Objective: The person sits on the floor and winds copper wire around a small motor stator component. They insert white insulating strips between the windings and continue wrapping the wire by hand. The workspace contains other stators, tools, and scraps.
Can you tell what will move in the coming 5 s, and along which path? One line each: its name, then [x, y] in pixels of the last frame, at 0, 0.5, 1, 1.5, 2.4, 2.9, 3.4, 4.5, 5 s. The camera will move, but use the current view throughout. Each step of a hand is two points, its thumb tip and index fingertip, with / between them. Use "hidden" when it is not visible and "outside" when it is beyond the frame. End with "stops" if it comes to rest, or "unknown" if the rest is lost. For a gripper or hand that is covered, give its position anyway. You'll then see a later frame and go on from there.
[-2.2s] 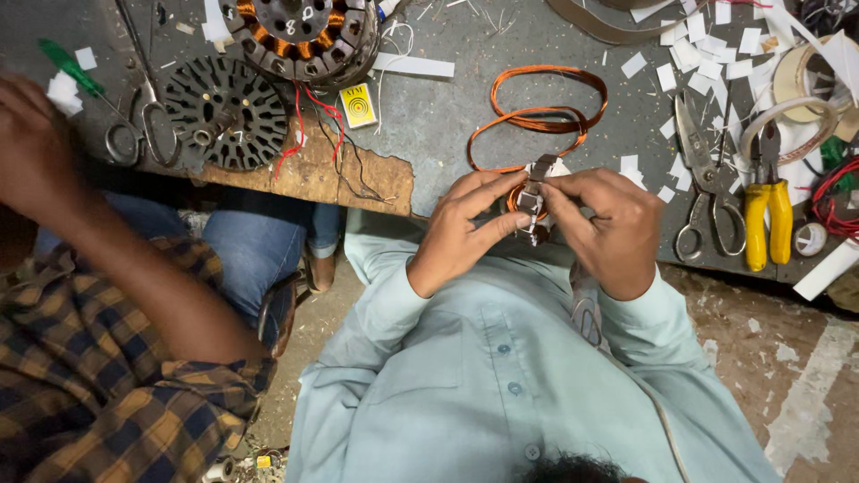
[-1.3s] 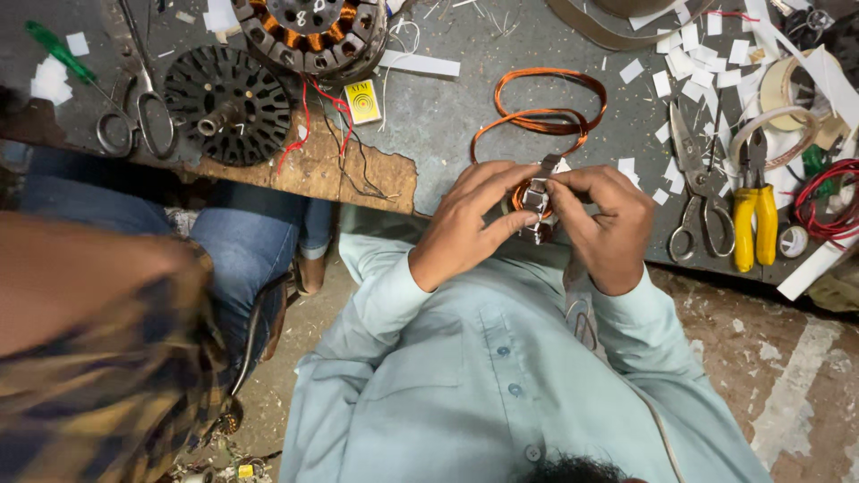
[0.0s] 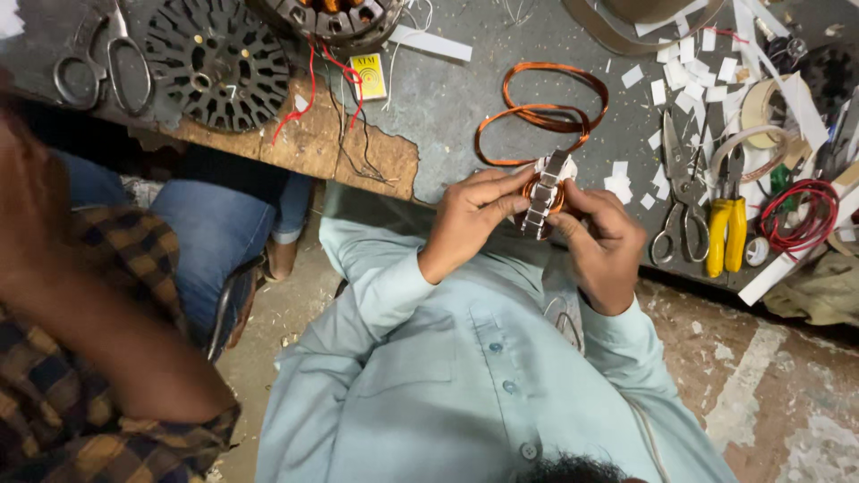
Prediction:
left hand: [522, 206]/[529, 171] [530, 196]/[528, 173] [531, 205]/[543, 174] [544, 265]/[509, 187] [514, 187]/[530, 171] [521, 171]/[539, 167] [525, 172]/[538, 165] [532, 180]/[536, 164] [519, 168]/[517, 164]
right hand: [551, 219]/[565, 187] [560, 205]/[581, 185] [553, 226]/[576, 198] [537, 249]/[581, 163] [571, 197]/[583, 176] [570, 191]/[575, 176] [567, 193]/[572, 176] [559, 197]/[568, 183] [562, 197]/[577, 191]

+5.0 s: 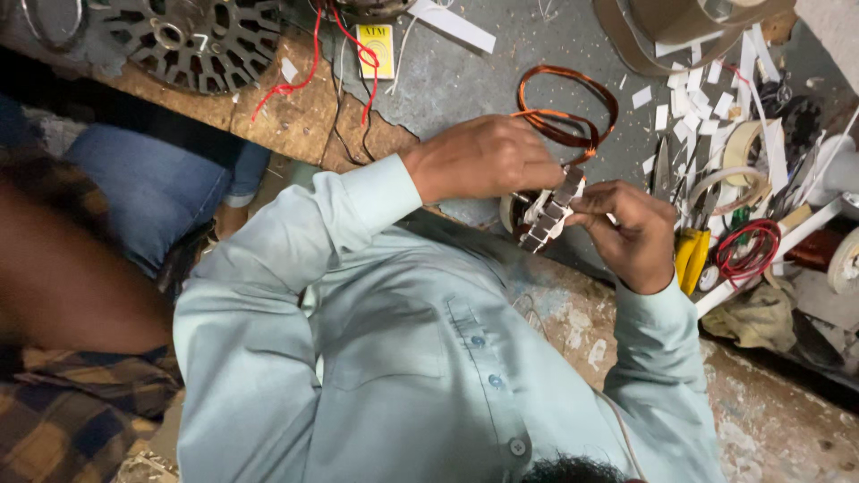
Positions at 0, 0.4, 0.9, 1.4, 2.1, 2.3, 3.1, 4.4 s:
small motor stator with white insulation: [552, 209] [555, 213] [554, 213] [558, 213] [554, 210] [553, 212] [555, 215] [586, 215]
left hand: [533, 180]/[533, 175] [542, 195]/[541, 187] [543, 208]/[548, 193] [553, 191]/[554, 190] [539, 204]/[541, 193] [534, 211]/[543, 194] [531, 215]/[552, 186] [555, 110]/[552, 97]
right hand: [570, 214]/[588, 212] [575, 218]/[588, 213] [571, 215]/[584, 213] [573, 213]/[587, 211] [561, 223]/[578, 208] [562, 227]/[579, 209] [572, 215]/[580, 209] [516, 225]/[621, 170]

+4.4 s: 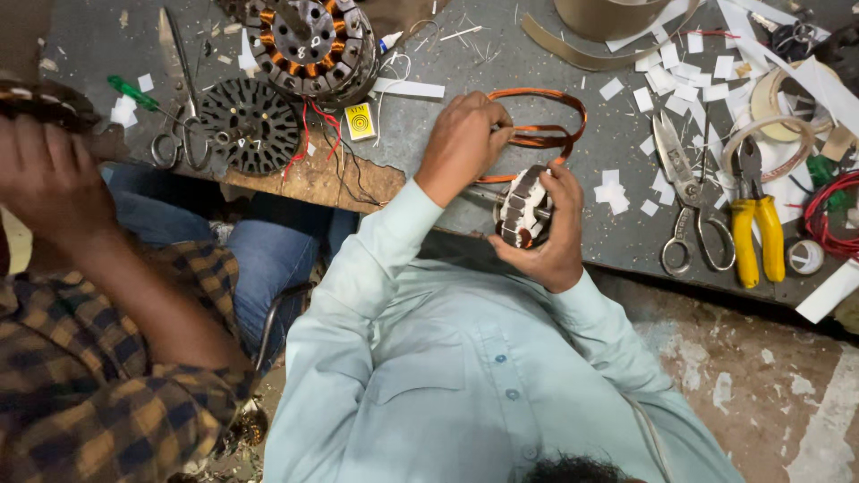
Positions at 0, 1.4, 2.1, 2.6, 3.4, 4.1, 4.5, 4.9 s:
copper wire coil: [521, 152] [500, 139] [511, 127] [515, 124] [528, 122] [528, 158] [550, 174] [546, 196]
copper wire coil: [534, 117] [503, 138] stops
left hand: [510, 133]/[504, 124] [458, 172]/[439, 126] [474, 206]/[482, 202] [405, 200]/[413, 196] [382, 188]/[372, 171] [477, 190]/[494, 174] [488, 226]/[503, 212] [483, 229]/[489, 216]
right hand: [484, 231]/[541, 161] [548, 69]/[537, 81] [573, 79]/[567, 86] [581, 81]/[575, 89] [603, 81]/[599, 85] [581, 138]/[581, 119] [530, 231]/[528, 208] [540, 236]/[537, 228]

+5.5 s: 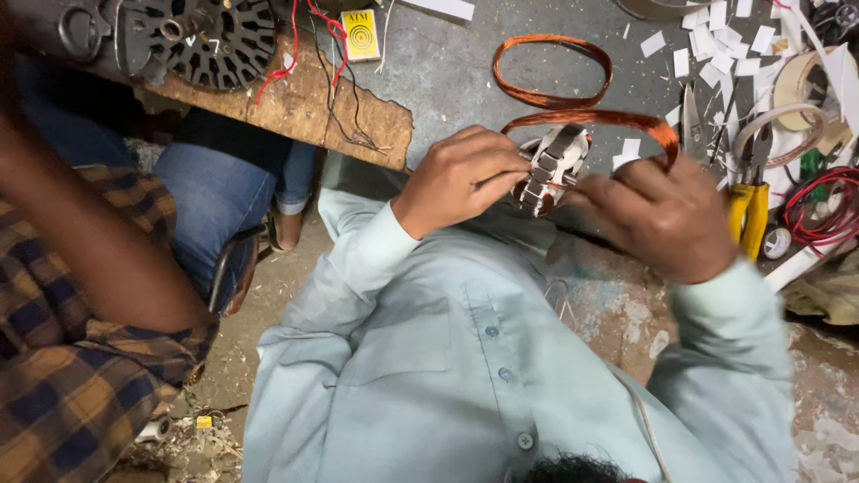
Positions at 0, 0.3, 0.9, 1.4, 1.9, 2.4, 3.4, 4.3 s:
small motor stator with white insulation: [552, 170] [552, 170] [552, 170] [552, 170] [551, 158] [556, 156] [561, 166] [567, 162]
copper wire coil: [591, 150] [584, 151] [606, 153] [560, 153] [560, 170] [577, 174] [684, 205] [682, 200]
left hand: [519, 177]/[523, 165] [539, 151]/[559, 127] [566, 127]/[610, 121] [535, 131]/[534, 120] [516, 172]/[543, 116] [531, 154]/[567, 100] [654, 183]/[669, 135] [646, 192]/[645, 164]
right hand: [578, 194]/[591, 184] [619, 191]/[628, 180] [653, 138]/[645, 92] [585, 155]/[588, 140] [571, 168]/[571, 148] [594, 198]/[590, 155] [719, 208]/[697, 209] [688, 207]/[689, 186]

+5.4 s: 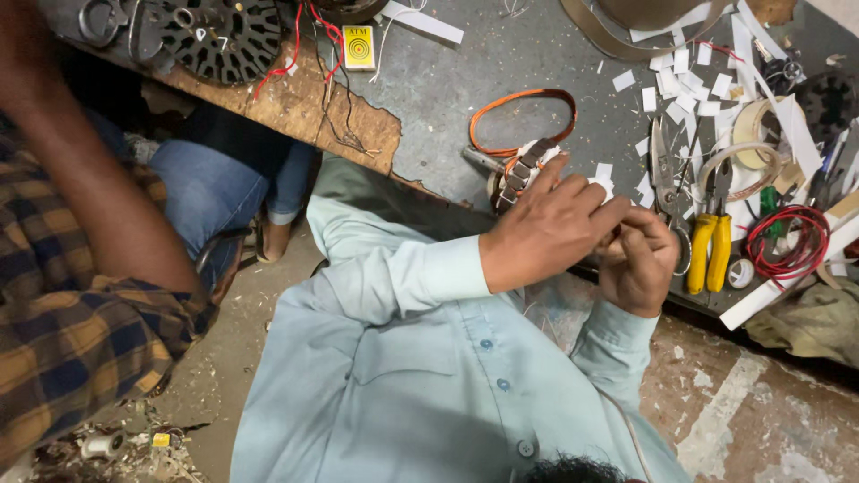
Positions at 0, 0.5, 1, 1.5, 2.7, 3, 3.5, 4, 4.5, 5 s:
small motor stator with white insulation: [525, 174] [534, 174] [535, 178] [537, 184] [532, 181] [536, 177] [539, 178] [534, 177] [529, 171] [551, 181]
copper wire coil: [612, 235] [582, 221] [566, 234] [529, 211] [532, 165] [551, 162] [547, 158] [543, 160] [540, 158] hidden
left hand: [603, 229]/[620, 198] [554, 257]/[561, 243] [544, 253]/[549, 242] [492, 195]/[503, 182] [493, 165]/[508, 141] [512, 163]/[543, 136] [527, 153]/[538, 138] [523, 151]/[526, 143] [518, 137]/[540, 116] [553, 177]/[579, 133]
right hand: [623, 232]/[616, 212] [597, 201]/[585, 192] [542, 212]/[544, 192] [533, 209]/[545, 197] [557, 196]/[558, 193] [571, 188]/[571, 162] [560, 170]/[566, 153] [560, 163]/[563, 155] [563, 173]/[556, 156] [572, 177]/[563, 165]

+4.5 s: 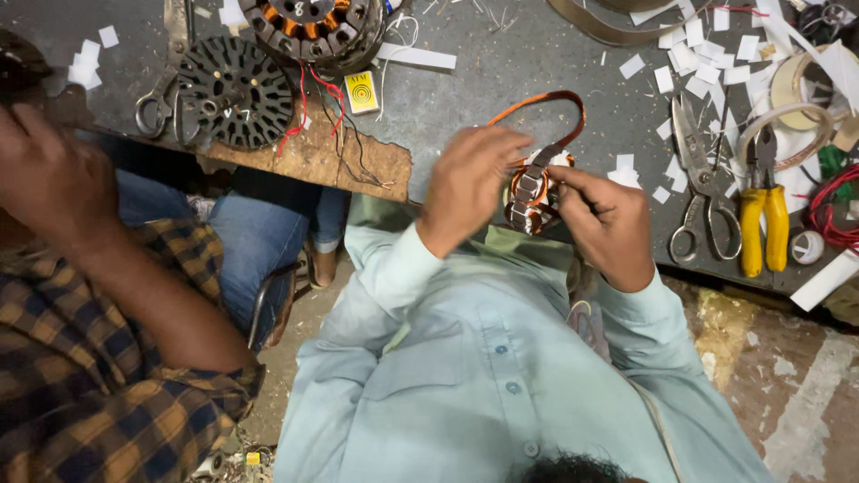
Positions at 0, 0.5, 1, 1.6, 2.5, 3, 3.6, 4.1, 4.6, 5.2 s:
small motor stator with white insulation: [534, 190] [553, 201] hidden hidden [536, 182] [536, 182] [554, 186] [552, 191] [553, 191] [566, 202]
copper wire coil: [541, 178] hidden hidden hidden [543, 185] [561, 231] [536, 230] [530, 231] [534, 232] [553, 204]
left hand: [512, 164]/[530, 141] [553, 198]/[571, 153] [563, 213]/[569, 193] [559, 214]/[562, 197] [568, 245]/[579, 224] [546, 241]/[551, 233] [523, 223]/[530, 204] [510, 219]/[524, 207] [514, 227]/[524, 211] [524, 210]/[524, 188]
right hand: [566, 190]/[558, 174] [580, 190]/[571, 179] [590, 216]/[592, 193] [584, 212]/[590, 207] [545, 221]/[564, 193] [559, 222]/[555, 202] [555, 233]/[554, 216] [551, 235]/[555, 221] [558, 235]/[559, 220] [564, 218]/[575, 213]

